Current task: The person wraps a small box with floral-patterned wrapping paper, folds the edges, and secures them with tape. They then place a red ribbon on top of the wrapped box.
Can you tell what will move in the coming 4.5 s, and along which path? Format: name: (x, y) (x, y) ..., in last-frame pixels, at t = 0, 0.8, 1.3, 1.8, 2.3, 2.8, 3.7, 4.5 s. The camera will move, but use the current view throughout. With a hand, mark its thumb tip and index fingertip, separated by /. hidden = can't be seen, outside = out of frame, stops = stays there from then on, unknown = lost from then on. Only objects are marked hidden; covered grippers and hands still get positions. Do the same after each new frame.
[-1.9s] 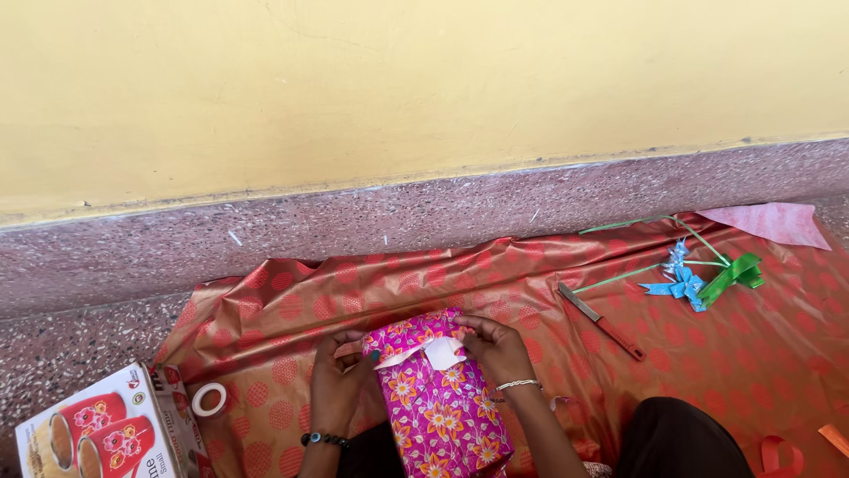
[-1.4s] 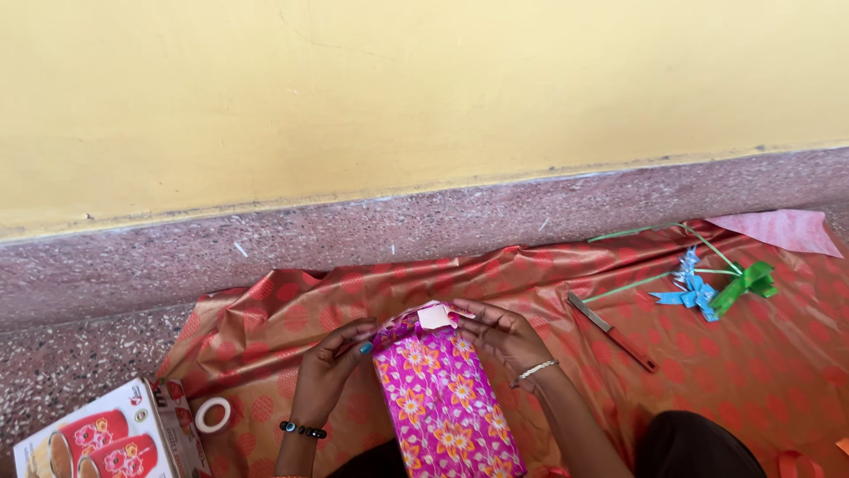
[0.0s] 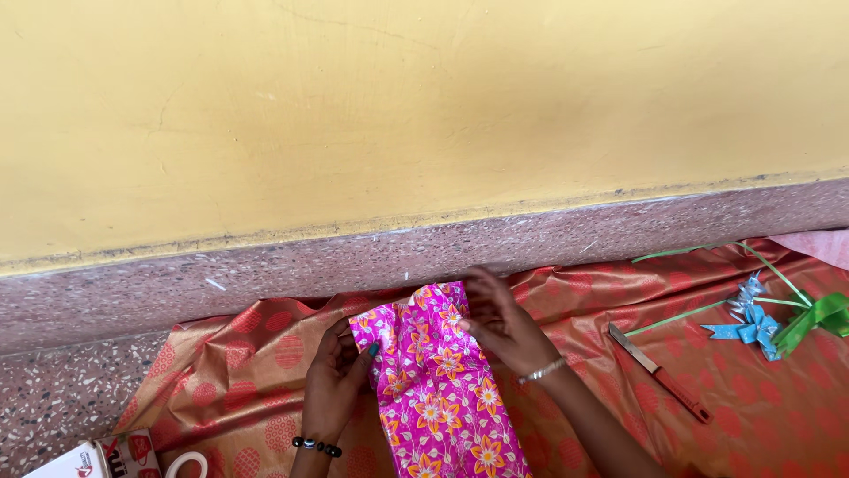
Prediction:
box wrapped in pink floral paper: (438, 392) (435, 395) (435, 395) (432, 398) (446, 437) (476, 468) outside outside
left hand: (372, 351)/(355, 318) (370, 348)/(355, 321) (367, 347)/(366, 326) (350, 356)/(327, 327) (385, 416)/(384, 395) outside/(421, 467) outside/(443, 446) outside
right hand: (466, 324)/(475, 272) (445, 317)/(445, 304) (458, 313)/(445, 307) (483, 323)/(479, 292) (467, 383)/(460, 370) (532, 449)/(523, 409) outside/(561, 459) (589, 469)/(551, 439)

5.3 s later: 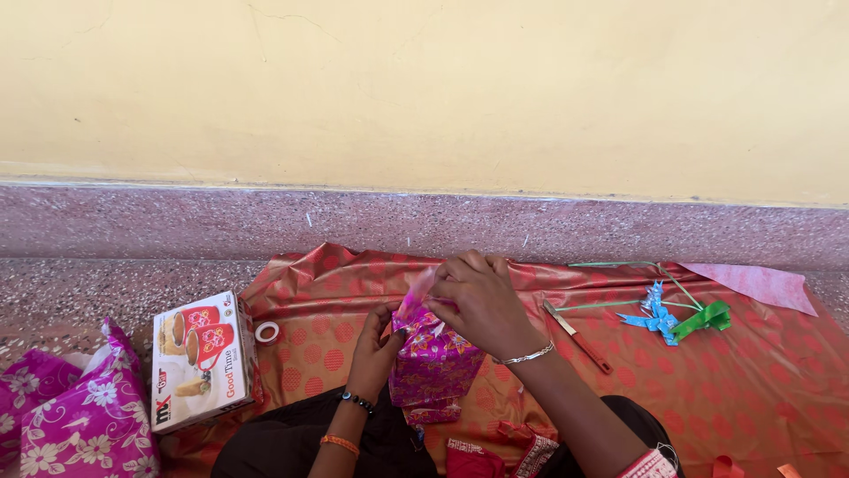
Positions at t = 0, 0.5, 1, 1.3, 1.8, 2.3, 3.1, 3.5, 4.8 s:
left hand: (402, 334)/(399, 305) (405, 333)/(399, 322) (405, 328)/(394, 315) (403, 322)/(389, 309) (398, 320)/(396, 315) (398, 324)/(391, 313) (403, 311)/(405, 301) (408, 314)/(407, 305) (400, 312)/(395, 301)
right hand: (425, 310)/(435, 299) (546, 279)/(534, 274) (525, 301)/(521, 293) (412, 318)/(425, 285) (420, 296)/(437, 289) (414, 308)/(427, 286) (421, 299)/(429, 291) (430, 293)/(436, 286) (428, 269)/(420, 271)

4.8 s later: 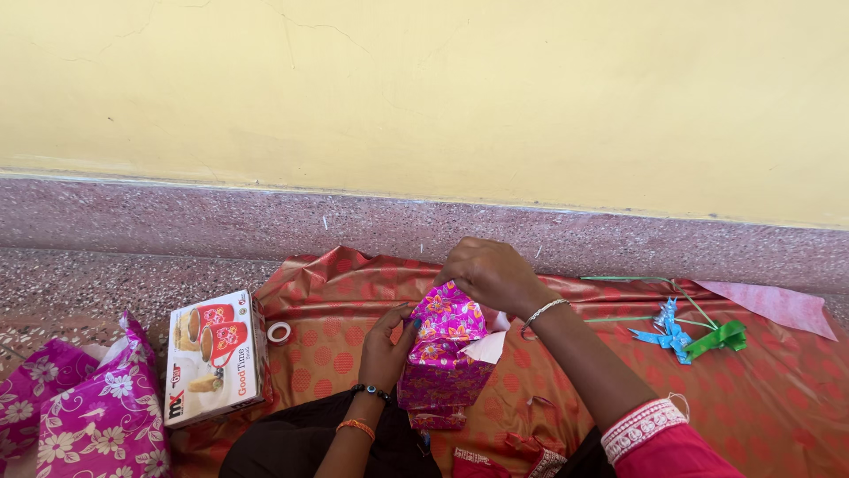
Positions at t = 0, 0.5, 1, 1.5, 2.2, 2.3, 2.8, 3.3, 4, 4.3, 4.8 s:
box wrapped in pink floral paper: (446, 355) (452, 351) (447, 347) (451, 347) (475, 374) (475, 383) (467, 360) (450, 357) stops
left hand: (418, 322)/(413, 310) (419, 323)/(414, 313) (404, 326)/(402, 303) (412, 332)/(407, 302) (501, 324)/(482, 306) (522, 334)/(491, 298) (459, 305)/(462, 281) (416, 332)/(418, 300) (412, 344)/(417, 332) (414, 340)/(408, 322) (415, 328)/(391, 301)
right hand: (450, 281)/(442, 282) (531, 331)/(528, 322) (496, 338)/(486, 323) (495, 309)/(492, 263) (500, 353)/(493, 335) (498, 354)/(494, 336) (504, 357)/(497, 334) (499, 339)/(507, 314) (499, 343)/(489, 332) (501, 344)/(487, 333) (504, 351)/(491, 326)

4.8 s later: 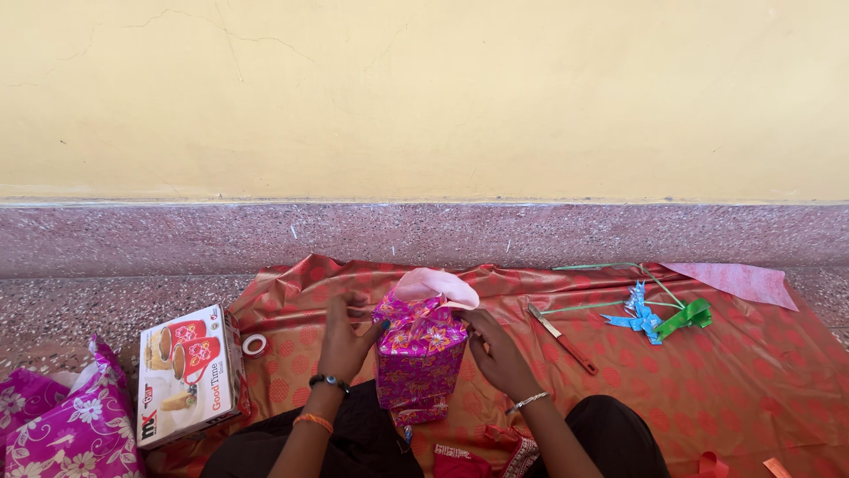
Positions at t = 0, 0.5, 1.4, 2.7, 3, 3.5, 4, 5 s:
box wrapped in pink floral paper: (422, 348) (420, 354) (423, 359) (425, 364) (425, 364) (425, 359) (419, 341) (423, 397)
left hand: (384, 324)/(359, 299) (384, 335)/(377, 323) (384, 335)/(381, 333) (384, 348)/(389, 342) (395, 353)/(386, 346) (384, 341)/(385, 338) (378, 331)/(385, 311) (384, 358)/(389, 340)
right hand: (471, 339)/(457, 316) (468, 343)/(454, 322) (464, 345)/(462, 321) (465, 362)/(471, 336) (459, 368)/(469, 349) (459, 368)/(468, 345) (457, 338)/(463, 318) (438, 342)/(437, 327)

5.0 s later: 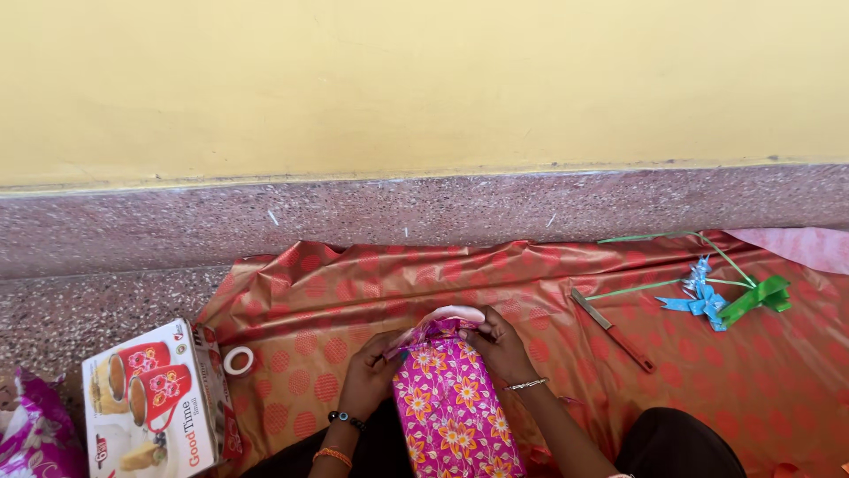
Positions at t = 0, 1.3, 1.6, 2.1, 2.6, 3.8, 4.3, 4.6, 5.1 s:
box wrapped in pink floral paper: (451, 401) (429, 388) (425, 389) (429, 387) (438, 382) (465, 375) (463, 372) (468, 381) (467, 378)
left hand: (403, 358)/(407, 336) (399, 334)/(406, 325) (394, 333)/(398, 320) (395, 325)/(400, 316) (384, 344)/(381, 342) (428, 354)/(413, 351) (433, 354)/(412, 357) (437, 382)/(428, 362) (437, 364)/(423, 357)
right hand: (464, 333)/(462, 315) (424, 380)/(416, 341) (413, 372)/(417, 337) (410, 365)/(414, 340) (464, 342)/(457, 327) (502, 346)/(512, 326) (498, 354)/(505, 326) (507, 356)/(504, 336) (503, 339)/(517, 332)

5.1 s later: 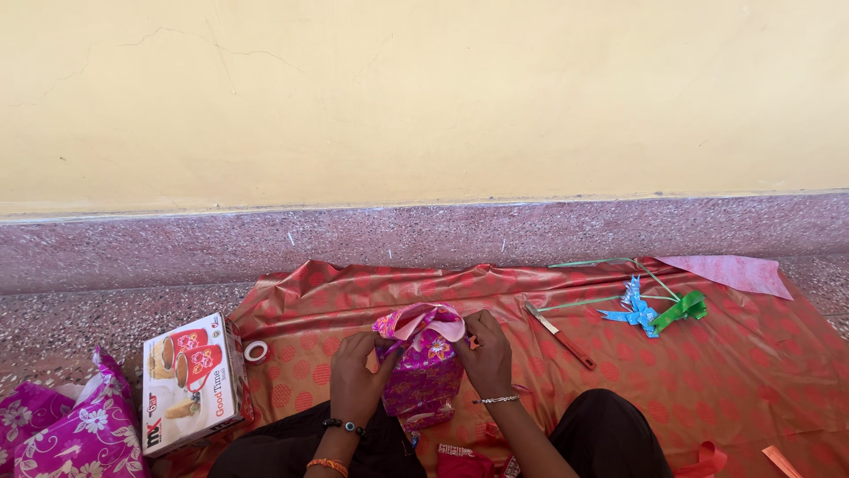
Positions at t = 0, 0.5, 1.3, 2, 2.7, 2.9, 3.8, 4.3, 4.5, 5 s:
box wrapped in pink floral paper: (422, 364) (424, 358) (420, 361) (422, 357) (412, 354) (415, 352) (411, 341) (411, 370) stops
left hand: (398, 352)/(387, 347) (392, 348)/(377, 334) (408, 345)/(382, 306) (390, 338)/(398, 323) (382, 347)/(382, 339) (386, 347)/(388, 337) (379, 306)/(384, 292) (371, 345)/(380, 332) (368, 352)/(381, 337) (363, 361)/(381, 342)
right hand: (450, 332)/(462, 327) (451, 333)/(463, 326) (458, 325)/(458, 313) (455, 328)/(457, 318) (459, 338)/(458, 326) (461, 337)/(462, 327) (447, 306)/(437, 294) (432, 331)/(429, 323) (437, 337)/(426, 325) (437, 339)/(425, 330)

